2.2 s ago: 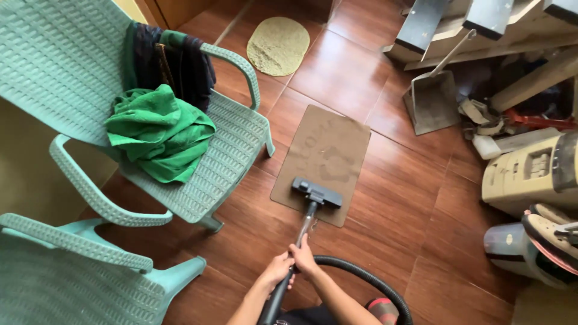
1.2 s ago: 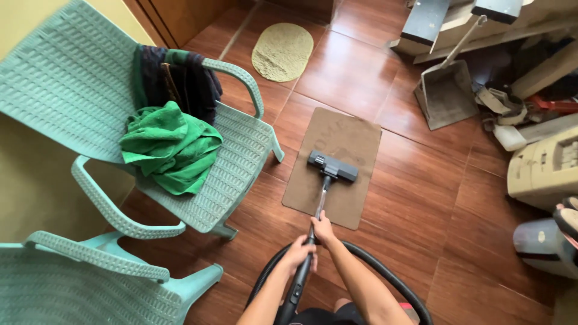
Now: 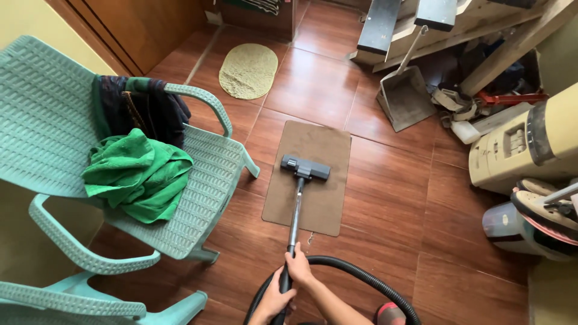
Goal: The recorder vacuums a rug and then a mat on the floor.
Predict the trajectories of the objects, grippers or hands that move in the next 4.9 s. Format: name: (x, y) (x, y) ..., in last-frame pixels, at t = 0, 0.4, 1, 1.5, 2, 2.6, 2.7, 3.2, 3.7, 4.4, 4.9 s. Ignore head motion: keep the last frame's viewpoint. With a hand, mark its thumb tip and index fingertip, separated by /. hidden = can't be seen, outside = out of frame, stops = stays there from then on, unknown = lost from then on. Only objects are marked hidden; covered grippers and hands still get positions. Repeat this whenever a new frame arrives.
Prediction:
vacuum cleaner wand with floor head and hose: (297, 206) (304, 192) (310, 182) (306, 182) (306, 187) (308, 182) stops
left hand: (295, 291)/(287, 265) (296, 267)/(293, 250) (309, 251)/(307, 238) (299, 255)/(296, 253) (297, 266)/(289, 250) outside outside outside outside/(391, 316) (284, 240)/(277, 227) (307, 216)/(296, 203)
right hand: (288, 254)/(300, 241) (293, 232)/(305, 222) (299, 232)/(315, 214) (294, 250)/(308, 229) (298, 262)/(300, 253) outside outside outside outside (307, 253)/(310, 245) (318, 222)/(344, 226)

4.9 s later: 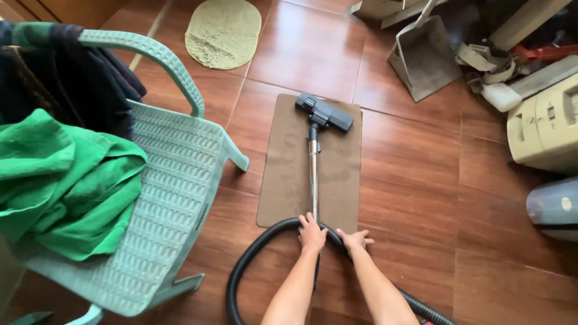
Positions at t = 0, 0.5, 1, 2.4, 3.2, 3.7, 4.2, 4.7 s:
vacuum cleaner wand with floor head and hose: (313, 176) (317, 191) (304, 187) (311, 199) (311, 199) (311, 199) (311, 199) (307, 215)
brown welcome mat with dark gray backing: (311, 162) (311, 162) (343, 170) (381, 226) (439, 167) (384, 203) (396, 189) (412, 182)
left hand: (324, 227)/(308, 211) (329, 245)/(317, 230) (306, 241)/(297, 233) (352, 192)/(345, 184) (384, 188)/(382, 183) (343, 246)/(343, 241) (351, 228)/(349, 221) (312, 292)/(296, 280)
right hand: (337, 231)/(370, 232) (345, 238)/(372, 239) (392, 182)/(391, 170) (481, 252)/(472, 243) (491, 237)/(483, 220) (392, 272)/(392, 263) (386, 257)/(394, 246) (368, 271)/(375, 254)

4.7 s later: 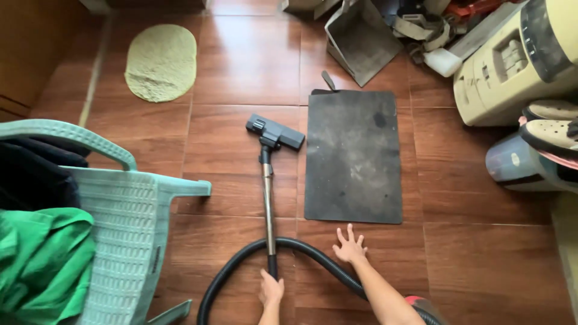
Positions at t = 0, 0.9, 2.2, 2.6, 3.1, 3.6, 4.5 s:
vacuum cleaner wand with floor head and hose: (268, 203) (353, 194) (348, 229) (375, 212) (375, 212) (375, 212) (357, 212)
left hand: (281, 277)/(266, 268) (360, 274)/(358, 274) outside outside/(416, 323) outside outside outside
right hand: (333, 245)/(339, 227) (340, 248)/(336, 249) outside outside outside outside (357, 320)/(356, 305)

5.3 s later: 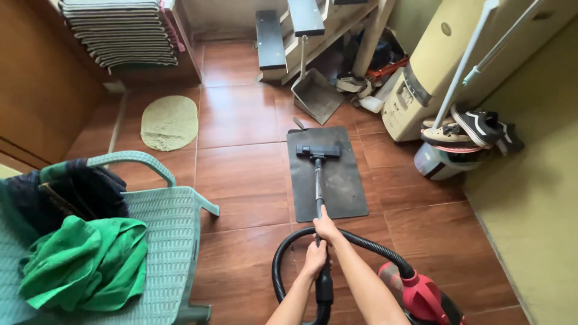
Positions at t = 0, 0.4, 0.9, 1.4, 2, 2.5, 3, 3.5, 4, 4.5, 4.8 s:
vacuum cleaner wand with floor head and hose: (319, 183) (325, 193) (333, 209) (318, 199) (308, 224) (312, 200) (314, 227) (323, 195) (319, 206) (315, 239) (318, 205)
left hand: (323, 240)/(327, 247) (344, 256)/(350, 262) (353, 232)/(345, 233) (320, 217)/(320, 217) (307, 259)/(310, 251) (316, 237)/(309, 232) (315, 265)/(309, 262) (326, 231)/(321, 229) (316, 246)/(313, 245) (311, 262)/(309, 260) (316, 244)/(313, 243)
right hand: (315, 223)/(324, 207) (331, 236)/(335, 216) (358, 255)/(354, 240) (323, 239)/(323, 225) (300, 244)/(310, 230) (304, 224)/(314, 206) (304, 254)/(316, 234) (316, 223)/(326, 207) (309, 239)/(320, 220) (302, 275)/(317, 256) (310, 231)/(320, 217)

